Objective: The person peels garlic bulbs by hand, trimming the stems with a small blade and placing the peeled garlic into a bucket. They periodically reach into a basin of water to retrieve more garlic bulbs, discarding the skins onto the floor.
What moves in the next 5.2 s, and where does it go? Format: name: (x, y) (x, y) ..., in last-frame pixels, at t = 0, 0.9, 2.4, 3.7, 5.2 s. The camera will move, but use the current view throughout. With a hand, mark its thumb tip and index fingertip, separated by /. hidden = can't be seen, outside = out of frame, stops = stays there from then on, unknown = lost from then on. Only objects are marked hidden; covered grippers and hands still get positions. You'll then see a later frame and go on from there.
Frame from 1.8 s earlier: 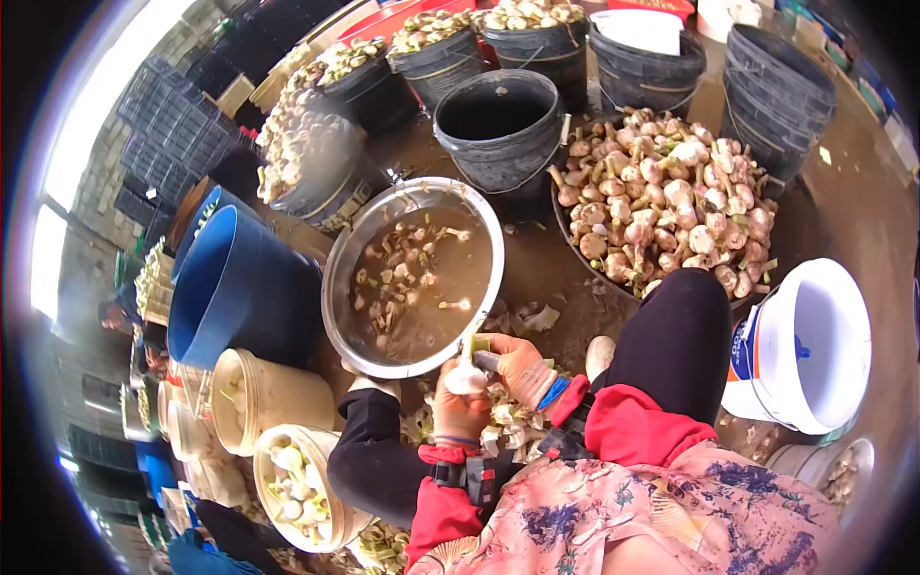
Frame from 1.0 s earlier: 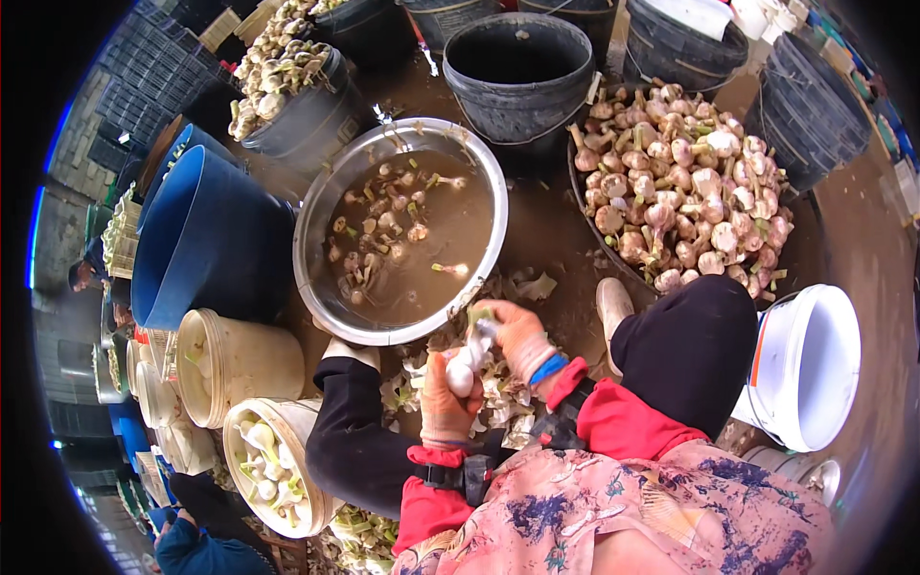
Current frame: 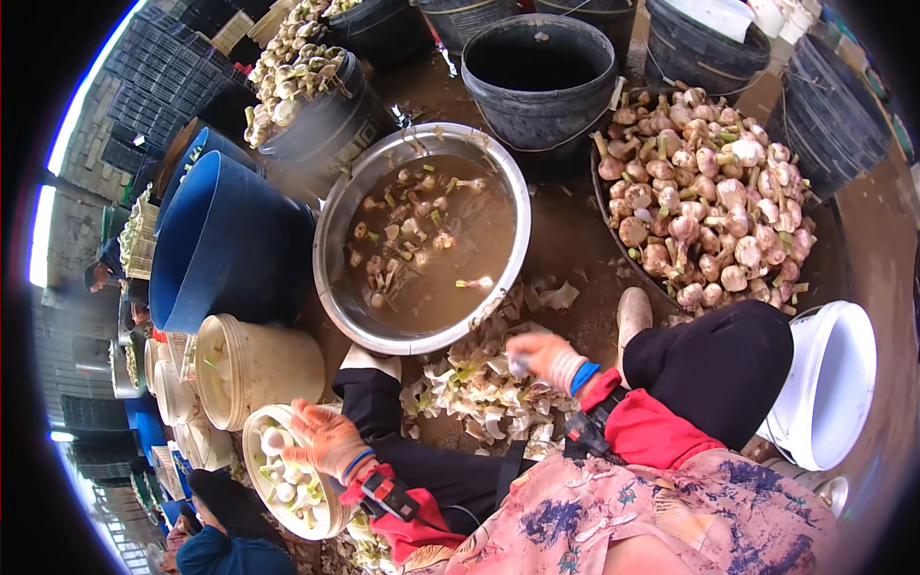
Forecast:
small metal knife: (517, 361) (516, 325) (505, 348) (526, 349) (515, 331)
garlic bulb: hidden (482, 322) (474, 353) (300, 441) hidden
left hand: (284, 437)/(292, 407) (472, 327)/(470, 307) (450, 345)/(475, 335) (283, 460)/(297, 427) (518, 355)/(486, 315)
right hand: (515, 359)/(508, 346) (517, 318)/(510, 304) (498, 346)/(488, 331) (524, 348)/(520, 337) (505, 325)/(498, 308)

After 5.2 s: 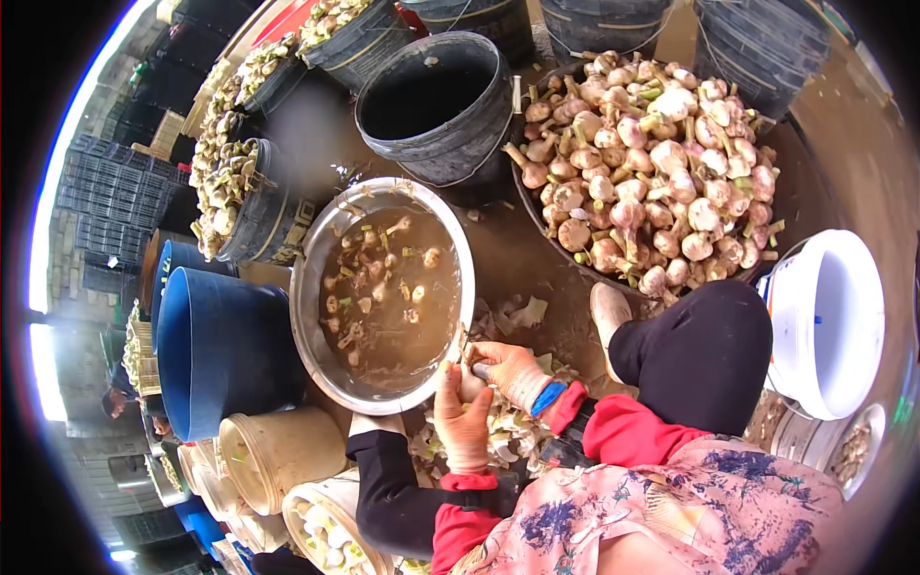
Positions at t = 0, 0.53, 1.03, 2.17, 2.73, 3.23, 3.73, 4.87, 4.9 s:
small metal knife: (482, 369) (483, 377) (480, 378) (482, 377) (463, 399) (466, 407) (501, 364) (489, 338) (487, 344)
garlic bulb: (469, 384) (471, 395) (472, 394) (456, 421) (452, 423) (449, 428) (356, 476) hidden hidden
left hand: (489, 393)/(449, 364) (471, 399)/(442, 377) (481, 397)/(456, 387) (445, 441)/(447, 402) (443, 423)/(443, 405) (428, 431)/(435, 412) (353, 484)/(354, 471) (474, 348)/(460, 320) (482, 359)/(463, 331)
right hand: (471, 367)/(460, 352) (475, 374)/(463, 363) (470, 377)/(467, 369) (482, 378)/(476, 363) (458, 401)/(447, 381) (462, 405)/(448, 389) (493, 360)/(485, 351) (488, 338)/(483, 324) (485, 341)/(479, 325)

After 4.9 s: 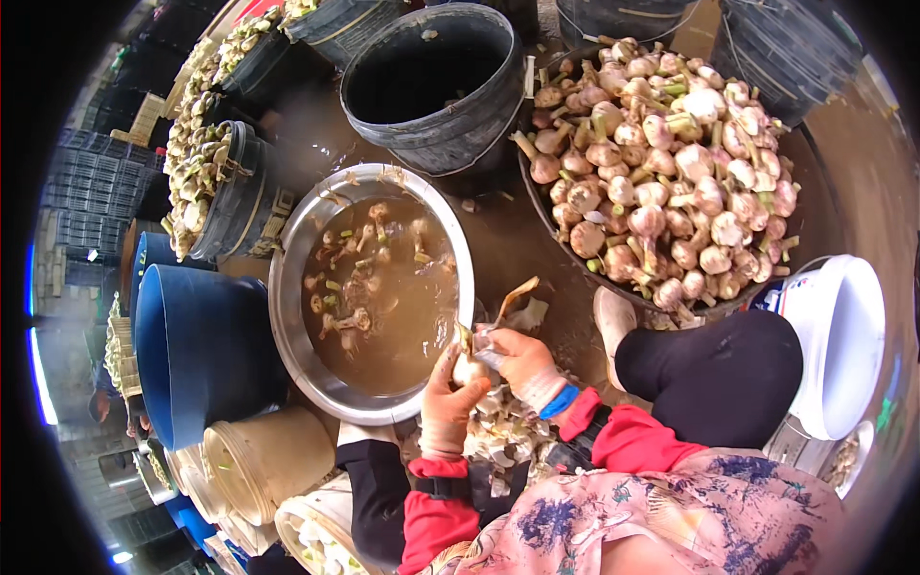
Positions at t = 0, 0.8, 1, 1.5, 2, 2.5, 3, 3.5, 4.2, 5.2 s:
small metal knife: (489, 358) (488, 395) (480, 400) (478, 400) (491, 379) (477, 416) (472, 412) (502, 355) (507, 385) (485, 375)
garlic bulb: (469, 369) (462, 417) (470, 420) (456, 417) (472, 448) (464, 440) (444, 438) (424, 447) hidden hidden
left hand: (486, 379)/(464, 345) (439, 425)/(461, 402) (442, 426)/(471, 404) (427, 419)/(464, 406) (464, 470)/(464, 425) (452, 439)/(444, 420) (417, 447)/(422, 430) (421, 472)/(409, 448) (457, 353)/(461, 346) (459, 401)/(430, 366)
right hand: (487, 355)/(480, 336) (479, 395)/(467, 382) (471, 402)/(459, 388) (470, 400)/(462, 389) (479, 377)/(480, 369) (468, 413)/(458, 396) (464, 419)/(463, 402) (499, 351)/(491, 341) (511, 384)/(510, 379) (479, 372)/(466, 358)

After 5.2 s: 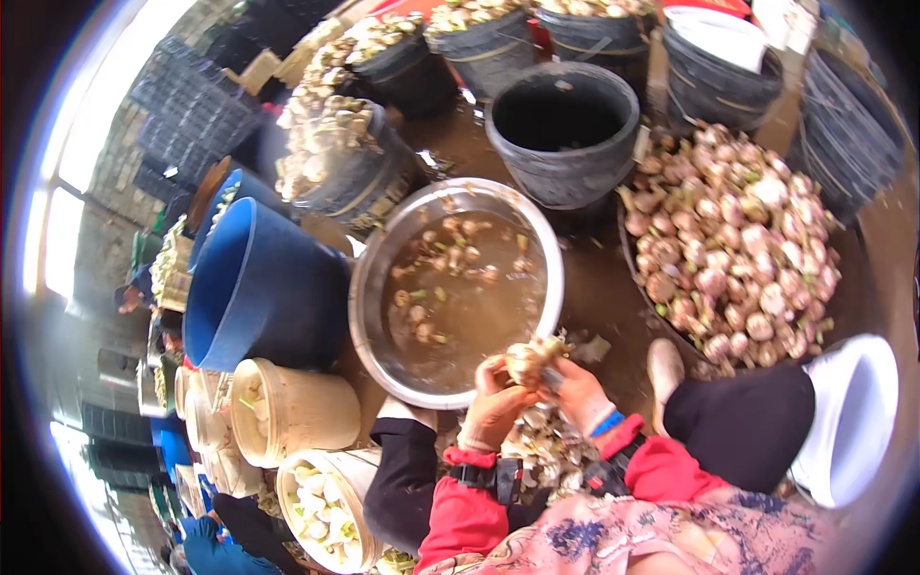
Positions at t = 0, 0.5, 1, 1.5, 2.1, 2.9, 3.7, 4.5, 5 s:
small metal knife: (549, 378) (532, 402) (539, 407) (532, 403) (529, 416) (527, 422) (557, 381) (530, 414) (542, 417)
garlic bulb: (523, 364) (508, 408) (505, 414) (504, 412) (498, 420) (510, 437) (459, 430) (365, 411) hidden
left hand: (525, 389)/(507, 355) (532, 418)/(491, 389) (474, 415)/(502, 408) (507, 422)/(496, 395) (509, 424)/(492, 402) (538, 444)/(487, 406) (450, 431)/(458, 422) (352, 420)/(356, 410) (460, 312)/(456, 319)
right hand: (545, 373)/(536, 361) (524, 402)/(520, 376) (529, 407)/(516, 388) (524, 403)/(518, 388) (524, 413)/(516, 407) (520, 421)/(510, 405) (550, 379)/(539, 363) (524, 415)/(519, 413) (548, 419)/(536, 410)

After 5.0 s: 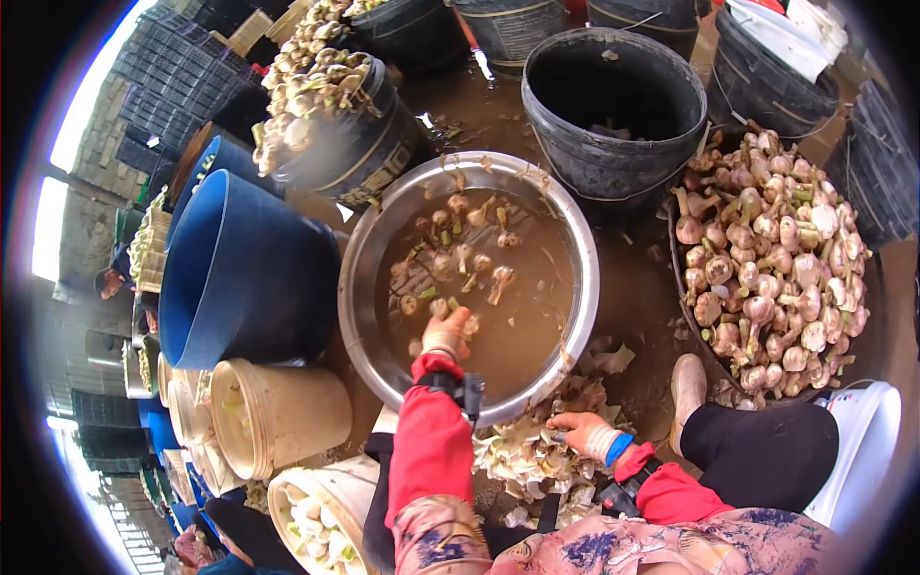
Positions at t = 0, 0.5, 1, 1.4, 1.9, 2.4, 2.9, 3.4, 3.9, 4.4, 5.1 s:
small metal knife: (556, 434) (565, 392) (562, 412) (559, 430) (555, 436) (578, 410) (549, 445) (606, 406) (571, 424) (561, 431) (560, 423)
garlic bulb: (463, 323) (536, 366) (556, 440) (523, 442) (511, 435) (504, 477) (531, 464) (447, 459) hidden hidden hidden
left hand: (466, 311)/(460, 316) (532, 370)/(534, 348) (569, 447)/(546, 422) (491, 449)/(515, 431) (488, 437)/(489, 416) (466, 465)/(499, 448) (520, 453)/(517, 444) (436, 453)/(452, 446) (397, 312)/(400, 328) (511, 339)/(501, 324) (538, 369)/(536, 363)
right hand: (563, 436)/(549, 425) (562, 390)/(561, 375) (554, 419)/(554, 400) (553, 426)/(541, 409) (548, 434)/(539, 418) (581, 405)/(575, 392) (544, 443)/(534, 423) (600, 399)/(585, 380) (572, 432)/(579, 429) (557, 430)/(556, 426) (559, 424)/(551, 432)

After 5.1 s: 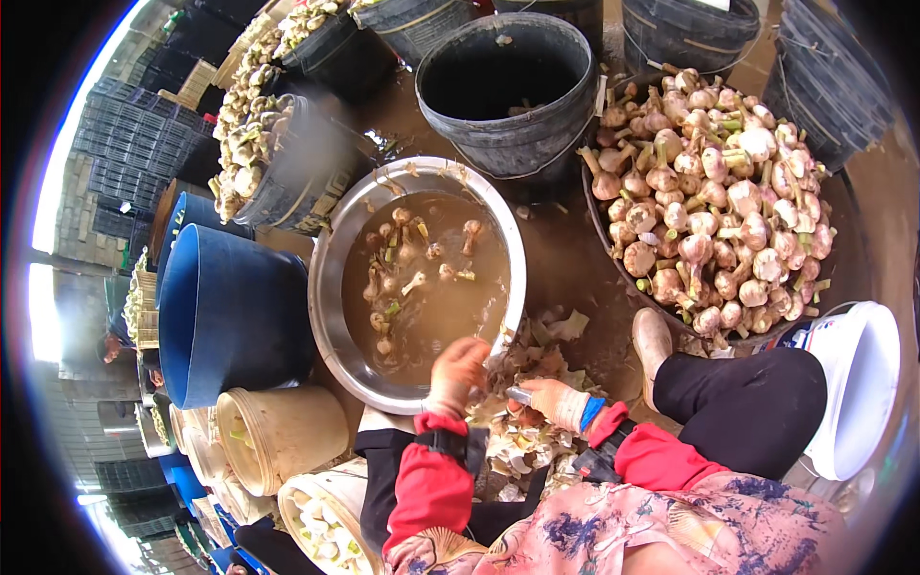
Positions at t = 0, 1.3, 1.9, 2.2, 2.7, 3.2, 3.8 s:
small metal knife: (517, 395) (503, 402) (493, 424) (489, 432) (528, 397) (498, 449) (479, 453)
garlic bulb: hidden (486, 418) (469, 434) (458, 423) (469, 467) (465, 454) (393, 473)
left hand: (485, 347)/(486, 343) (500, 425)/(468, 413) (446, 445)/(457, 415) (433, 425)/(439, 407) (437, 455)/(462, 442) (430, 445)/(456, 437) (375, 466)/(391, 460)
right hand: (517, 396)/(511, 405) (494, 402)/(486, 379) (491, 433)/(475, 418) (481, 442)/(475, 430) (518, 400)/(514, 382) (496, 459)/(480, 443) (481, 450)/(466, 430)

